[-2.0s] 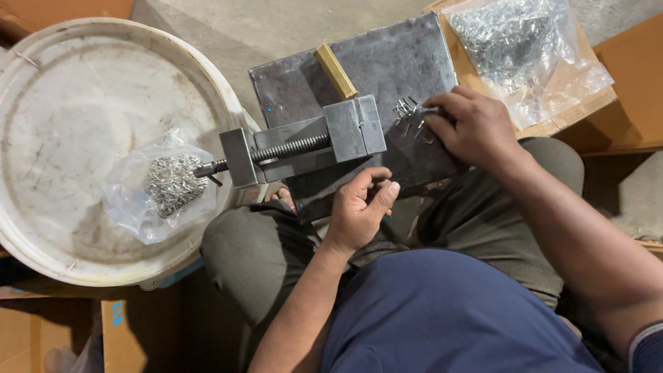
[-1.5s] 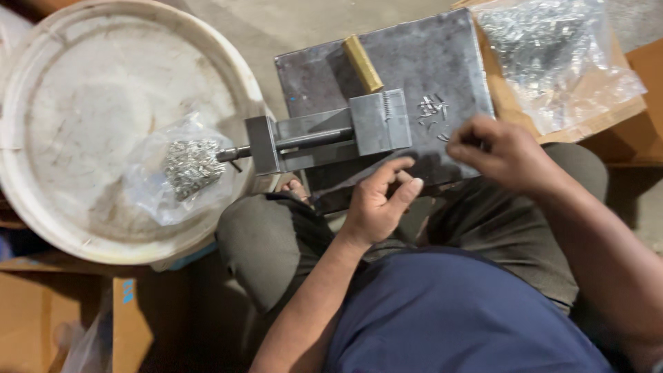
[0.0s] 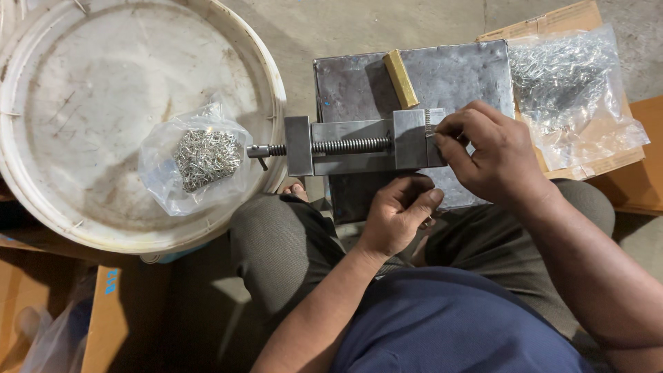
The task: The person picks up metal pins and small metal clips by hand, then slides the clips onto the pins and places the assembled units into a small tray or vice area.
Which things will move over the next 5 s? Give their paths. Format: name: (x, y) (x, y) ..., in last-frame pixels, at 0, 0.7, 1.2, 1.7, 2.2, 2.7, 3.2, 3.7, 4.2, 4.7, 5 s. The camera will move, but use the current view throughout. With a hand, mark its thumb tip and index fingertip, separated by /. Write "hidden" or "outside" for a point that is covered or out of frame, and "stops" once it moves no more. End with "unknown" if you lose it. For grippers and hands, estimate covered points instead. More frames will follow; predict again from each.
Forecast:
small metal pin: (431, 135) (439, 111) (430, 113) (429, 114) (430, 113) (430, 115) (426, 116) hidden hidden hidden hidden
left hand: (436, 194)/(437, 194) (438, 196)/(437, 196) (437, 197)/(438, 196) (438, 198)/(438, 195) (438, 198)/(438, 197) (439, 199)/(438, 198) (439, 199)/(438, 197) (435, 199)/(432, 192) (430, 206)/(428, 201) (432, 206)/(428, 199) (458, 202)/(457, 174)
right hand: (439, 138)/(444, 129) (447, 109)/(453, 104) (436, 111)/(439, 108) (436, 113)/(441, 108) (437, 114)/(442, 110) (437, 116)/(442, 110) (450, 114)/(456, 111) (432, 157)/(438, 148) (494, 156)/(496, 147) (471, 175)/(480, 172) (472, 183)/(485, 182)

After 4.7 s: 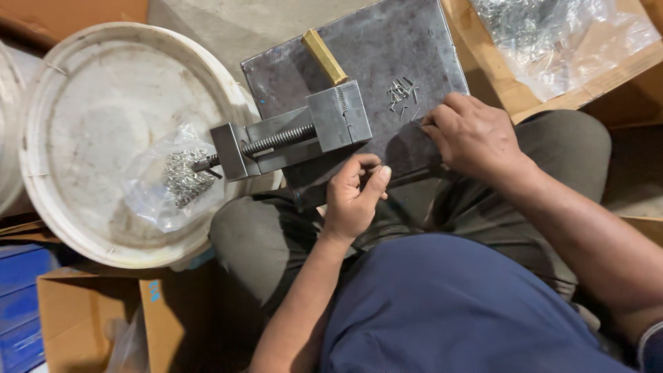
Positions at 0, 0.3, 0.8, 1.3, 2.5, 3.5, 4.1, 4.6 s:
small metal pin: (421, 120) (422, 128) (428, 141) (428, 156) (353, 135) (352, 141) (348, 147) (348, 147)
left hand: (386, 171)/(385, 164) (414, 160)/(408, 132) (415, 151)/(417, 146) (419, 161)/(421, 169) (358, 173)/(366, 179) (359, 178)/(366, 171) (360, 178)/(365, 169) (365, 179)/(370, 171)
right hand: (426, 129)/(435, 124) (430, 137)/(442, 133) (440, 146)/(441, 140) (441, 163)/(445, 146) (363, 139)/(361, 131) (362, 139)/(360, 132) (365, 136)/(363, 127) (418, 102)/(414, 93)

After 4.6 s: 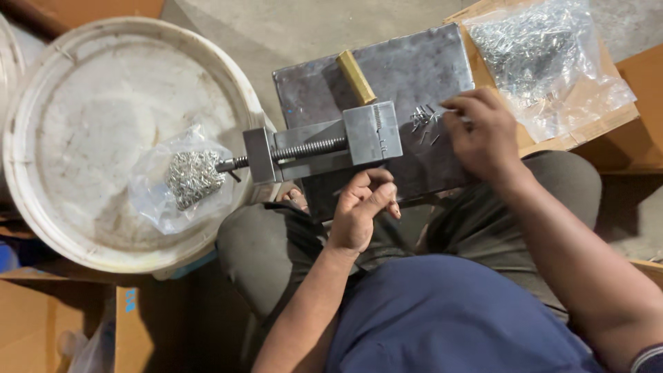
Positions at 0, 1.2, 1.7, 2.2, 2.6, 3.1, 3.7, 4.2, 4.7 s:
small pile of metal pins: (425, 120) (435, 149) (433, 148) (429, 155) stops
small metal pin: hidden hidden hidden (445, 166) (433, 176) (419, 189) (390, 189) (381, 152) (375, 155)
left hand: (388, 188)/(392, 180) (429, 177)/(424, 164) (429, 163)/(426, 164) (419, 176)/(419, 182) (414, 182)/(415, 178) (411, 188)/(417, 194) (379, 188)/(389, 199) (373, 186)/(382, 195) (374, 188)/(380, 198)
right hand: (448, 114)/(445, 104) (452, 152)/(455, 136) (460, 156)/(465, 150) (453, 174)/(455, 164) (432, 167)/(434, 162) (431, 186)/(426, 190) (397, 193)/(399, 186) (387, 156)/(387, 149) (400, 152)/(398, 144)

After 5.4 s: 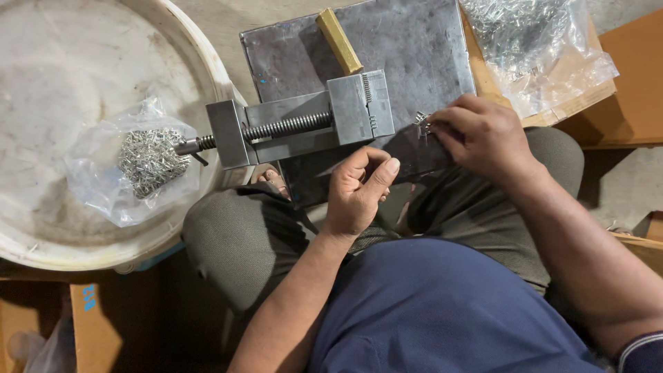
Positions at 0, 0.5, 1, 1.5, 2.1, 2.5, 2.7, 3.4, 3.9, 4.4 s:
small metal pin: hidden (429, 123) (407, 163) (386, 169) (377, 114) (377, 114) (374, 117) (367, 125) stops
left hand: (393, 164)/(393, 171) (399, 164)/(400, 163) (396, 162)/(400, 172) (373, 163)/(380, 184) (349, 148)/(358, 169) (352, 148)/(360, 170) (350, 148)/(360, 171) (353, 152)/(370, 173) (361, 154)/(367, 164) (362, 157)/(368, 165)
right hand: (435, 128)/(436, 119) (437, 126)/(440, 120) (422, 160)/(419, 164) (402, 168)/(401, 163) (387, 114)/(392, 108) (387, 116)/(394, 107) (385, 119)/(388, 110) (391, 153)/(393, 147) (390, 138)/(393, 130) (387, 155)/(395, 154)

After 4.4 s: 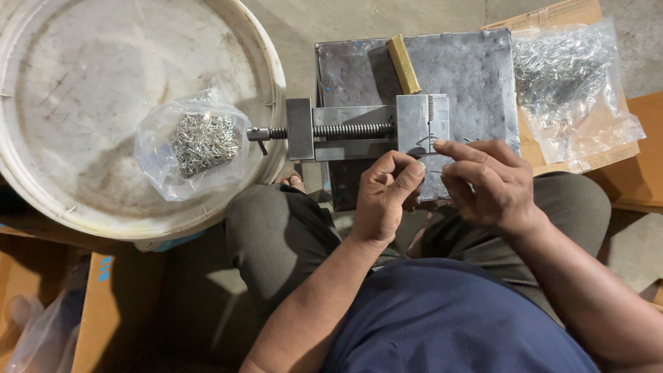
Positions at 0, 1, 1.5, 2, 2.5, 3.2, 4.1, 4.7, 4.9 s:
small pile of metal pins: (469, 151) (469, 151) (469, 151) (469, 151) (469, 151) (469, 151) (456, 144) (464, 158) (461, 157)
small metal pin: (425, 139) (442, 137) (433, 136) (432, 135) hidden hidden hidden hidden hidden
left hand: (417, 167)/(419, 176) (420, 170)/(421, 179) (420, 172)/(421, 179) (421, 173)/(421, 182) (420, 176)/(420, 186) (439, 192)/(431, 198) (431, 184)/(426, 185) (428, 190)/(421, 190) (433, 192)/(428, 194)
right hand: (441, 169)/(454, 168) (454, 137)/(458, 133) (442, 145)/(446, 135) (439, 148)/(441, 137) (481, 132)/(481, 126) (480, 170)/(484, 142) (463, 151)/(470, 142) (478, 161)/(481, 158) (493, 162)/(490, 154)

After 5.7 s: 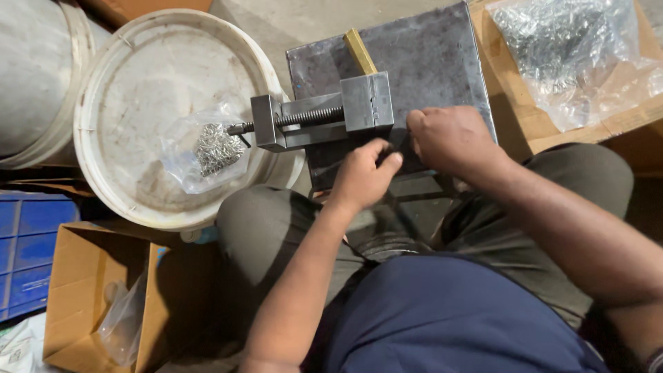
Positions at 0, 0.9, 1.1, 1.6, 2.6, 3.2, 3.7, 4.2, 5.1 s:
left hand: (398, 156)/(392, 154) (354, 175)/(344, 176) (364, 169)/(354, 167) (347, 189)/(336, 182) unknown
right hand: (414, 134)/(424, 133) (439, 200)/(441, 191) (410, 233)/(409, 222) (387, 125)/(391, 124) (395, 114)/(400, 119) (376, 124)/(380, 130) (404, 125)/(405, 133) (415, 123)/(412, 136) (413, 229)/(403, 215)

